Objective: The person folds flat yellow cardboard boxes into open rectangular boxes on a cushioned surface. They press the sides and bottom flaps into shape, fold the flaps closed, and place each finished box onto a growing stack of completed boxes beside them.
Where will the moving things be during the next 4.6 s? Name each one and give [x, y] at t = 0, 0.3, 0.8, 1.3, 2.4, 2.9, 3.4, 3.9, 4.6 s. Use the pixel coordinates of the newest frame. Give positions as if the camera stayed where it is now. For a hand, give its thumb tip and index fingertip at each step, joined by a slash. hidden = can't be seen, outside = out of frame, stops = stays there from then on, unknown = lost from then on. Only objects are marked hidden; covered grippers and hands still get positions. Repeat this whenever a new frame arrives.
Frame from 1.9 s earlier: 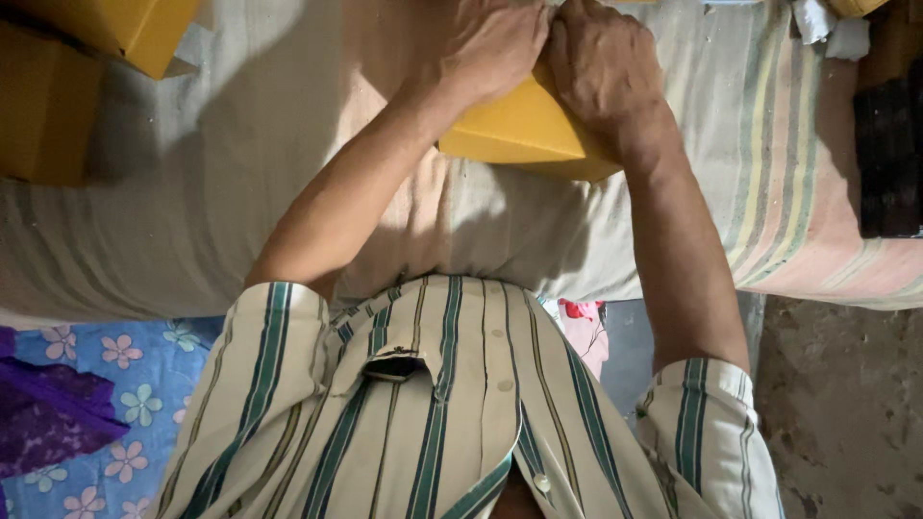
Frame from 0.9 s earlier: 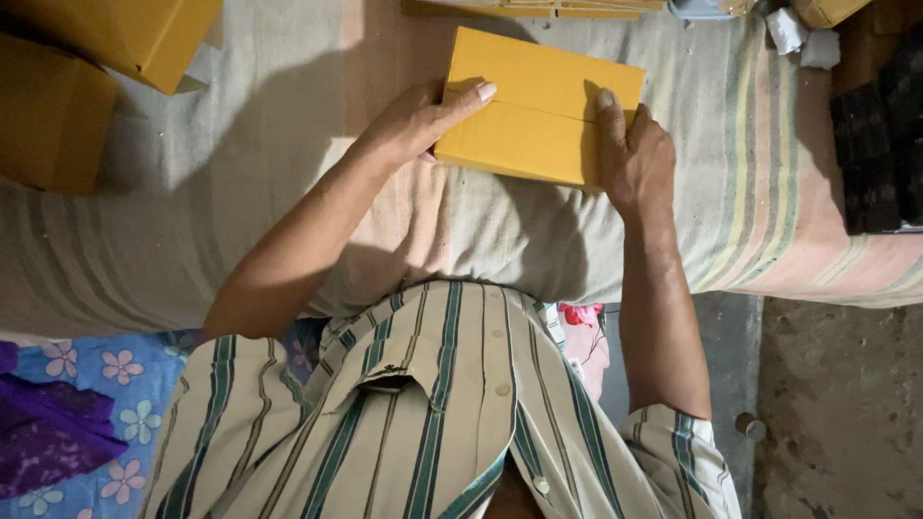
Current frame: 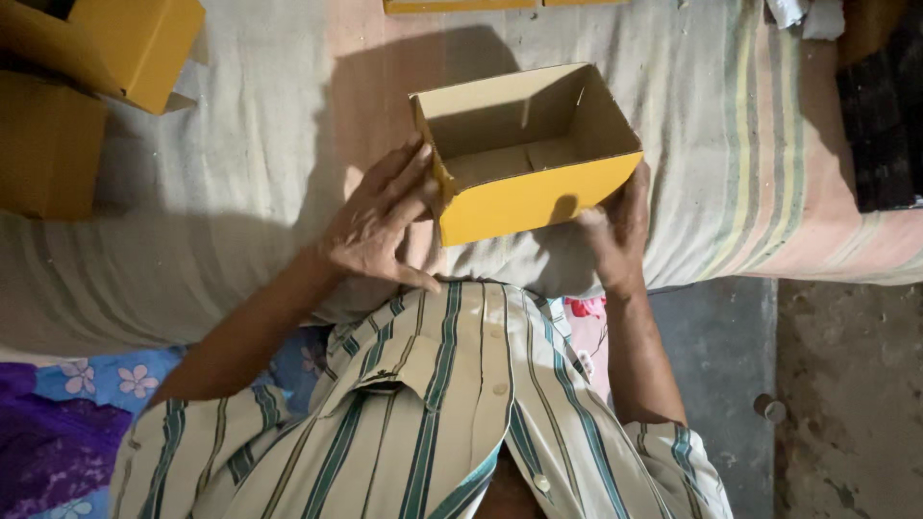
yellow cardboard box: [526, 151] [531, 120] [527, 103] [544, 120] [516, 87] [519, 76] [524, 84] [520, 76] [509, 83]
left hand: [442, 288]/[421, 175] [487, 203]/[429, 109] [475, 178]/[427, 90] [467, 216]/[459, 166] [535, 195]/[555, 64] [561, 120]/[558, 14] [563, 123]/[581, 59] [581, 115]/[571, 99] [585, 76]/[575, 69]
right hand: [584, 210]/[625, 148] [552, 202]/[616, 146] [591, 170]/[625, 110] [628, 177]/[638, 138] [637, 154]/[615, 114] [627, 83]/[617, 55] [630, 75]/[613, 46] [633, 76]/[609, 45] [571, 109]/[590, 56]

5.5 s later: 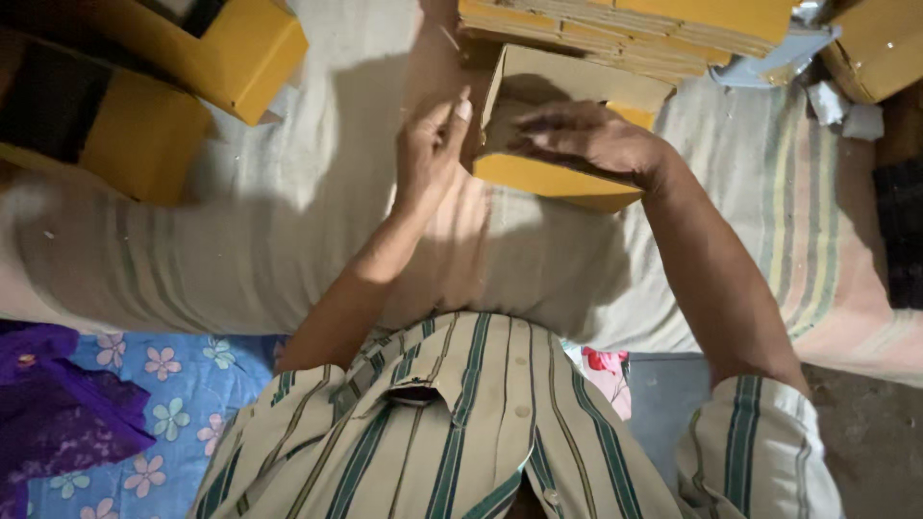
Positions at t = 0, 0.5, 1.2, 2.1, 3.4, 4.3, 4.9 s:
yellow cardboard box: [567, 130] [563, 132] [563, 131] [577, 159] [587, 150] [579, 160] [576, 161]
left hand: [469, 103]/[468, 80] [478, 127]/[484, 68] [502, 196]/[511, 132] [531, 211]/[528, 169] [522, 204]/[540, 162] [522, 172]/[509, 172] [514, 162]/[492, 113]
right hand: [542, 139]/[521, 124] [529, 145]/[493, 104] [586, 122]/[569, 95] [605, 217]/[610, 191] [732, 192]/[628, 169] [627, 204]/[638, 199] [623, 200]/[656, 152]

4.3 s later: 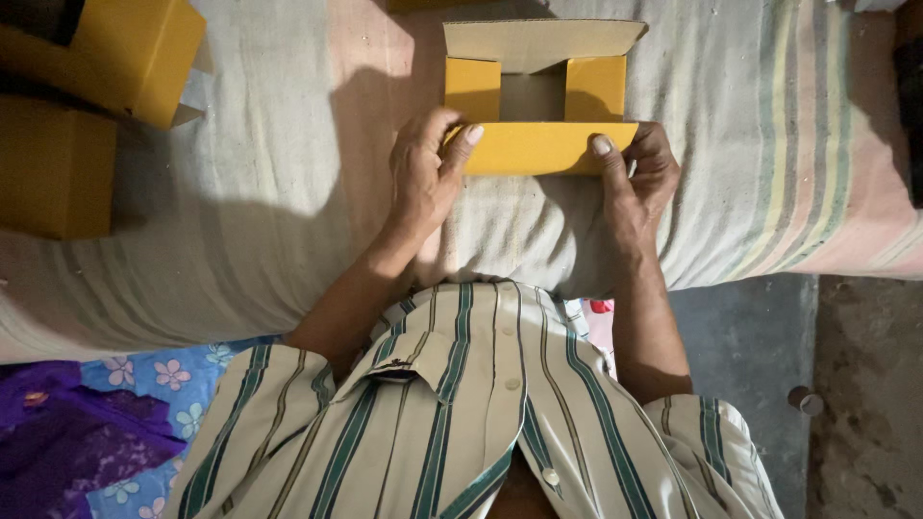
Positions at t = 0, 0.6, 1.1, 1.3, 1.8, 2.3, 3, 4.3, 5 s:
yellow cardboard box: [538, 101] [537, 101] [537, 100] [538, 96] [538, 91] [535, 99] [534, 112] [531, 130] [527, 140]
left hand: [476, 127]/[465, 129] [470, 115]/[433, 64] [460, 114]/[428, 65] [466, 100]/[420, 19] [488, 59]/[447, 6] [491, 50]/[485, 26] [494, 61]/[488, 60] [494, 55]/[466, 16] [490, 44]/[476, 74]
right hand: [598, 141]/[610, 133] [596, 135]/[626, 75] [512, 168]/[551, 103] [572, 140]/[622, 94] [592, 52]/[602, 24] [590, 56]/[594, 38] [589, 47]/[583, 48] [501, 50]/[538, 14] [509, 61]/[521, 42]

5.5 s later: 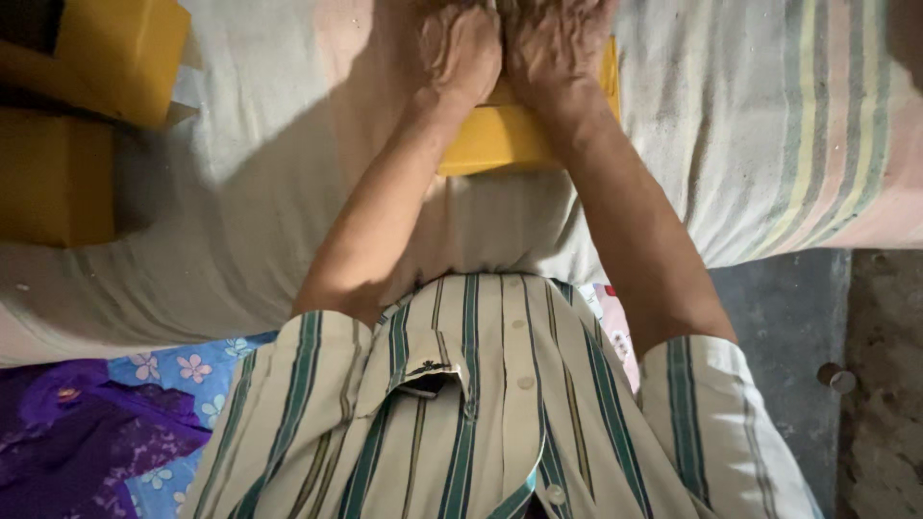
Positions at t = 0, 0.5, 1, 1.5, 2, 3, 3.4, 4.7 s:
yellow cardboard box: [526, 107] [527, 106] [523, 115] [524, 114] [534, 83] stops
left hand: [493, 6]/[487, 16] [467, 18]/[453, 37] [456, 100]/[416, 38] [494, 171]/[469, 77] [492, 153]/[464, 41] [487, 149]/[431, 34] [482, 96]/[430, 32] outside/[502, 10]
right hand: [525, 31]/outside [575, 14]/outside [598, 72]/[659, 17] [589, 105]/[630, 48] [503, 87]/[564, 14] [450, 50]/outside [558, 26]/outside [582, 6]/outside

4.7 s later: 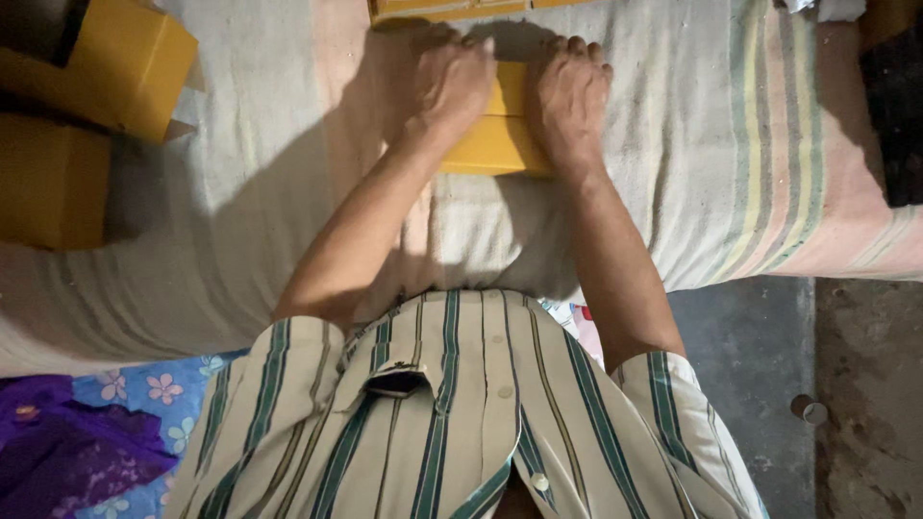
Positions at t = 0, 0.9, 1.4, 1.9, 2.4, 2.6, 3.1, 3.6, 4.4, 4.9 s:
yellow cardboard box: [513, 118] [504, 114] [506, 112] [506, 116] [510, 118] [509, 117] [514, 116] [509, 135] stops
left hand: [496, 43]/[486, 58] [536, 50]/[525, 52] [458, 35]/[465, 15] [461, 23]/[459, 26] [458, 27]/[458, 36] [467, 28]/[468, 36] [463, 28]/[465, 35] [467, 59]/[459, 61] [499, 113]/[486, 72] [470, 211]/[465, 119]
right hand: [556, 57]/[565, 35] [556, 48]/[564, 51] [469, 57]/[477, 36] [546, 64]/[558, 60] [534, 64]/[543, 62] [556, 49]/[581, 32] [563, 61]/[579, 55] [514, 85]/[532, 74] [522, 100]/[557, 55] [495, 189]/[526, 108]

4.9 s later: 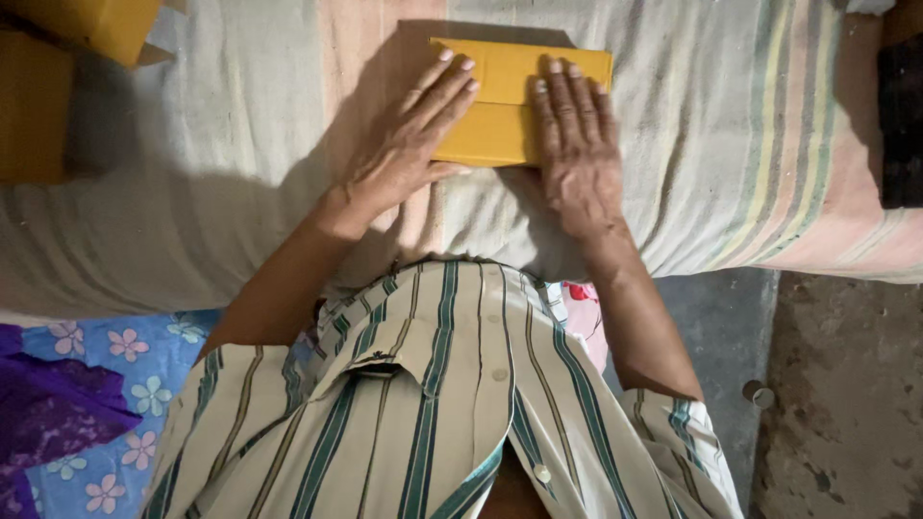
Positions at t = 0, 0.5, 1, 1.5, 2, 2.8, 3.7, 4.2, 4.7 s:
left hand: [469, 178]/[474, 77] [479, 156]/[484, 76] [474, 138]/[491, 77] [482, 81]/[451, 22] [500, 27]/[480, 32] [455, 15]/outside [497, 18]/[484, 30] [475, 57]/outside [454, 51]/[430, 33]
right hand: [500, 157]/[542, 71] [521, 155]/[554, 88] [496, 176]/[544, 102] [567, 106]/[601, 57] [516, 44]/[537, 7] [480, 59]/[492, 25] [555, 40]/[574, 15] [588, 69]/[616, 34] [464, 111]/[485, 42]

